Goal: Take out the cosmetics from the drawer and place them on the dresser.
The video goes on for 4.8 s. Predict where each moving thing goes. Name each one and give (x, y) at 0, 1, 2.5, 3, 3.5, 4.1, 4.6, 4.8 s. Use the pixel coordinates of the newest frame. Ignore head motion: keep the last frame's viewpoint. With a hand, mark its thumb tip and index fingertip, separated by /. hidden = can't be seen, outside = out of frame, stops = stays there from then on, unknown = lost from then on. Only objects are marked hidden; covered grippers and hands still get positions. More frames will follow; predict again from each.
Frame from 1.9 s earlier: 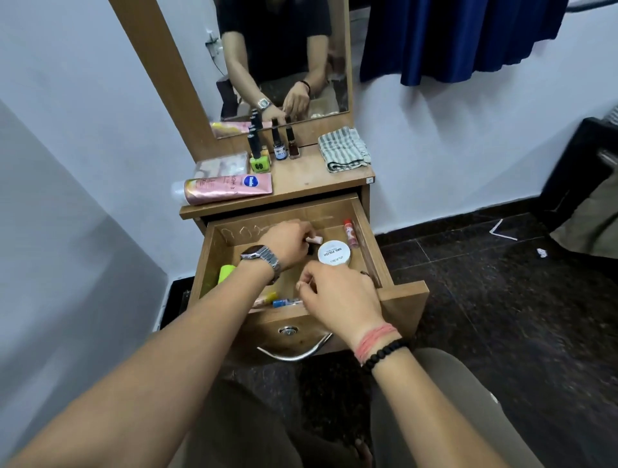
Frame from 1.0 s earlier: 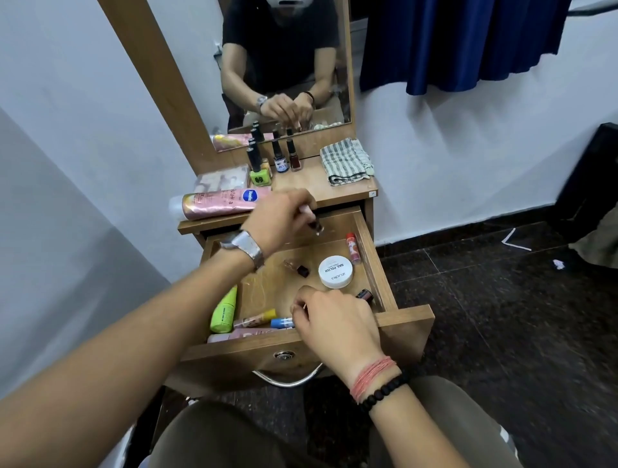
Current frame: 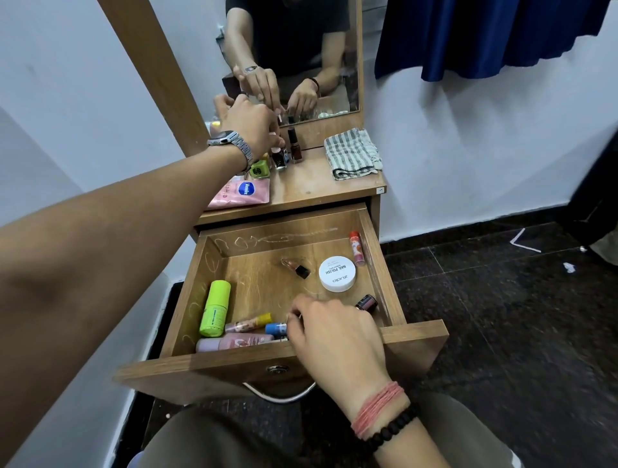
clear nail polish with dark patterned cap: (365, 305) (365, 305) (362, 306) (281, 175) (278, 168) stops
left hand: (284, 134)/(273, 131) (283, 134)/(270, 132) (369, 308)/(352, 294) (291, 183)/(274, 169) (283, 165)/(273, 158) (287, 171)/(265, 156) (265, 162)/(261, 151) (250, 175)/(252, 172)
right hand: (283, 305)/(290, 310) (284, 307)/(290, 309) (378, 261)/(367, 251) (376, 261)/(364, 256) (369, 263)/(358, 256) stops

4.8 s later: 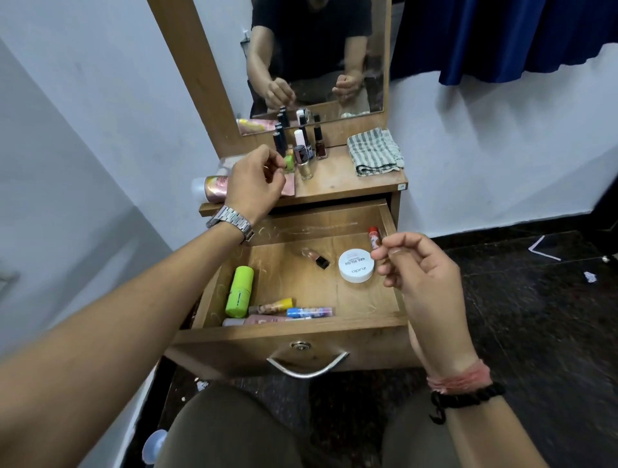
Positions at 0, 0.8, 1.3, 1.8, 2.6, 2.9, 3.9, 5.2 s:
pink Nivea tube: (222, 188) (251, 185) (232, 189) (214, 124) (204, 111) (193, 113) stops
lime green bottle: (239, 291) (239, 291) (239, 291) (239, 291) (239, 291) (239, 291) (236, 283) (194, 179)
left hand: (280, 167)/(282, 165) (250, 203)/(259, 171) (223, 203)/(226, 177) (223, 144)/(208, 130) (223, 133)/(189, 121) (218, 180)/(216, 165) (238, 297)/(252, 270) (203, 157)/(176, 137)
right hand: (391, 251)/(381, 243) (386, 253)/(376, 247) (385, 252)/(374, 249) (344, 271)/(334, 263) (335, 281)/(330, 272) stops

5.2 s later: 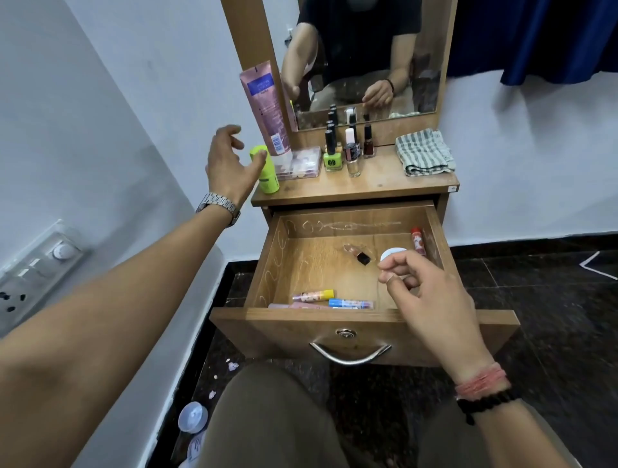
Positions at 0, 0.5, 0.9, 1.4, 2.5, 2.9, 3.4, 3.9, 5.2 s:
yellow lip balm: (314, 296) (319, 296) (325, 264) (295, 166) (295, 171) stops
blue lip balm: (351, 304) (351, 304) (351, 304) (351, 304) (351, 304) (351, 304) (351, 301) (334, 215) (312, 170)
left hand: (263, 151)/(240, 131) (315, 296)/(318, 284) (322, 265)/(321, 255) (298, 154)/(300, 146) (307, 153)/(308, 144) (341, 285)/(346, 276) (349, 297)/(353, 291) (333, 230)/(336, 190) (314, 153)/(312, 139)

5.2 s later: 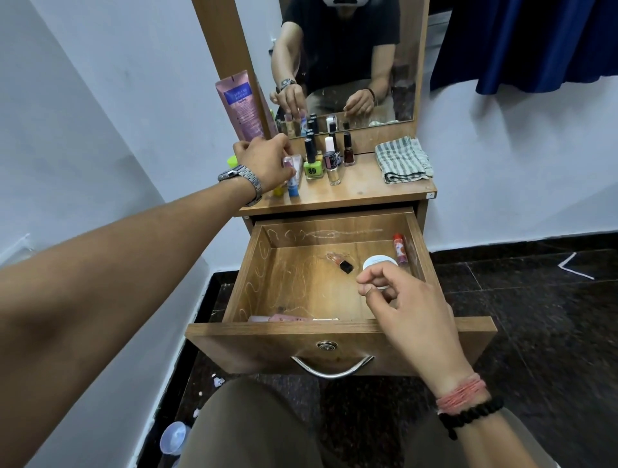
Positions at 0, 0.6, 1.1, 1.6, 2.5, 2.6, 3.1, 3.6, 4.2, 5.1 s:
pink bottle with lilac cap: (278, 318) (278, 318) (278, 318) (302, 312) (301, 303) stops
black lipstick with clear cap: (341, 263) (341, 263) (341, 263) (341, 263) (329, 255) (332, 255) (310, 182) (304, 183) stops
left hand: (293, 162)/(290, 149) (292, 156)/(290, 143) (299, 302)/(316, 284) (306, 309)/(310, 306) (291, 289)/(296, 293) (290, 289)/(294, 294) (288, 289)/(291, 298) (289, 285)/(291, 293) (288, 287)/(288, 299) (289, 288)/(284, 303)
right hand: (364, 286)/(362, 280) (365, 287)/(364, 280) (365, 286)/(363, 281) (362, 292)/(357, 285) (341, 253)/(333, 245) (345, 254)/(337, 244) (308, 182)/(313, 178) (306, 186)/(307, 177) (358, 195)/(357, 212) (397, 247)/(394, 248)

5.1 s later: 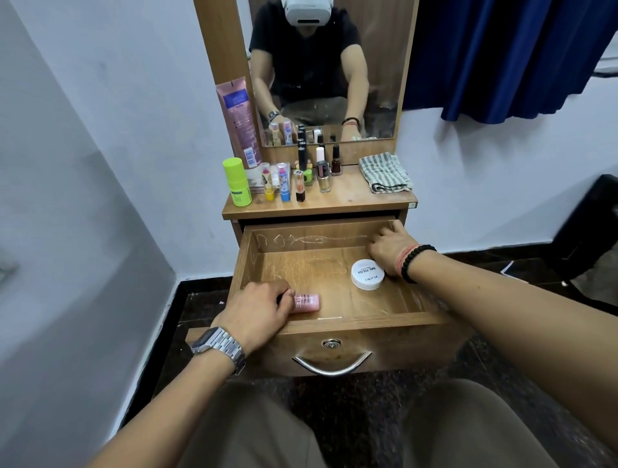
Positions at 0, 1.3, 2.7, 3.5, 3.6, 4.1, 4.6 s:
red lip balm: hidden (331, 182) (316, 182) stops
round white jar: (367, 274) (367, 274) (358, 275) (359, 180) (354, 178) (347, 180) (347, 180)
left hand: (292, 288)/(286, 303) (292, 288)/(286, 303) (292, 287)/(286, 304) (292, 287)/(286, 304) (292, 287)/(285, 306) (293, 286)/(286, 303) (305, 296)/(292, 313)
right hand: (382, 251)/(379, 252) (336, 169)/(334, 161) (368, 287)/(357, 263) (352, 197)/(361, 172) (350, 192)/(358, 169) (354, 194)/(354, 193) (342, 314)/(344, 320)

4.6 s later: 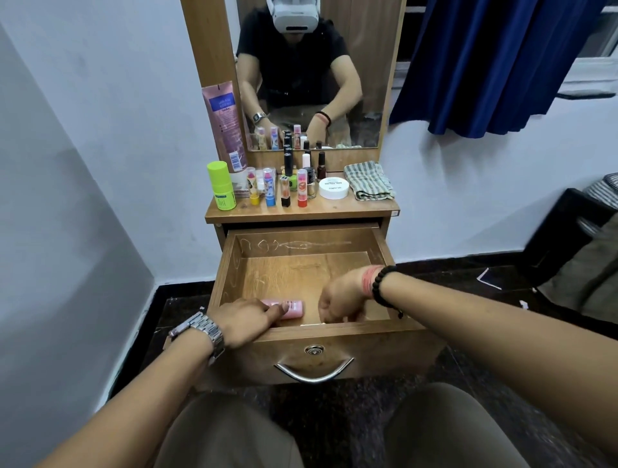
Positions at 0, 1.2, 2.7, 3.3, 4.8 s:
pink bottle with lilac cap: (280, 309) (280, 309) (299, 265) (353, 184) (326, 180)
clear nail polish with dark patterned cap: hidden (350, 175) (336, 166) stops
right hand: (326, 320)/(327, 326) (346, 184)/(351, 168) (309, 264)/(310, 263) (337, 202)/(337, 191) (366, 200)/(363, 180)

